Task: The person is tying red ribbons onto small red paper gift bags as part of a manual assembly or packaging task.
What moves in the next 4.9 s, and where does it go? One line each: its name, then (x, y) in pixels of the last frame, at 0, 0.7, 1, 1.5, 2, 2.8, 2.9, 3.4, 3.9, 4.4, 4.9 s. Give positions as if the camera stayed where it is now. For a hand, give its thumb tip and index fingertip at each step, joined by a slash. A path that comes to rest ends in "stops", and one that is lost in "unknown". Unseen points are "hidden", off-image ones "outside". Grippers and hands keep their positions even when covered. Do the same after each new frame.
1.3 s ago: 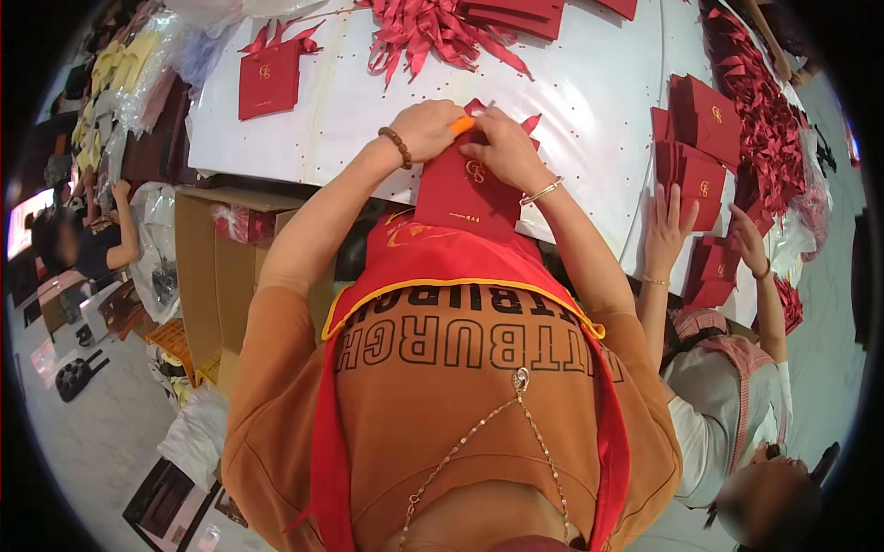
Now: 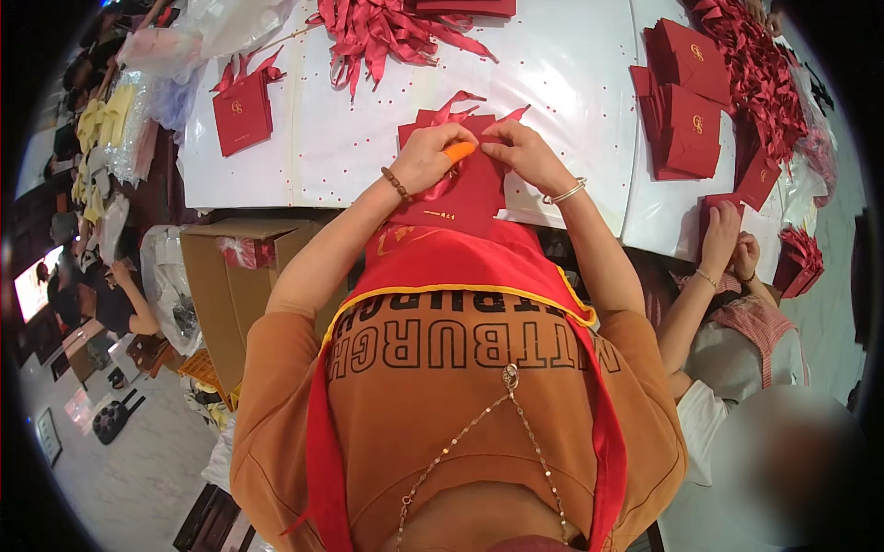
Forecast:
red paper gift bag: (454, 179) (455, 181) (455, 182) (453, 182) (455, 186) (433, 182) (434, 179) (438, 176) (426, 176) (401, 146) (250, 112)
red satin ribbon: (442, 185) (446, 184) (451, 179) (459, 174) (468, 164) (430, 182) (432, 183) (440, 163) (434, 93) (403, 95) (240, 78)
left hand: (468, 147)/(468, 141) (466, 146)/(467, 139) (468, 151)/(470, 141) (470, 149)/(470, 141) (470, 146)/(471, 140) (460, 143)/(457, 147) (464, 132)/(461, 137) (459, 97)/(457, 100) (416, 45)/(423, 50) (381, 111)/(352, 88) (230, 102)/(213, 103)
right hand: (485, 146)/(485, 139) (485, 151)/(485, 138) (486, 153)/(485, 142) (484, 154)/(481, 143) (485, 151)/(486, 141) (467, 160)/(465, 150) (470, 159)/(469, 150) (473, 157)/(474, 130) (448, 172)/(450, 124) (425, 103)/(437, 93) (462, 121)/(466, 113)

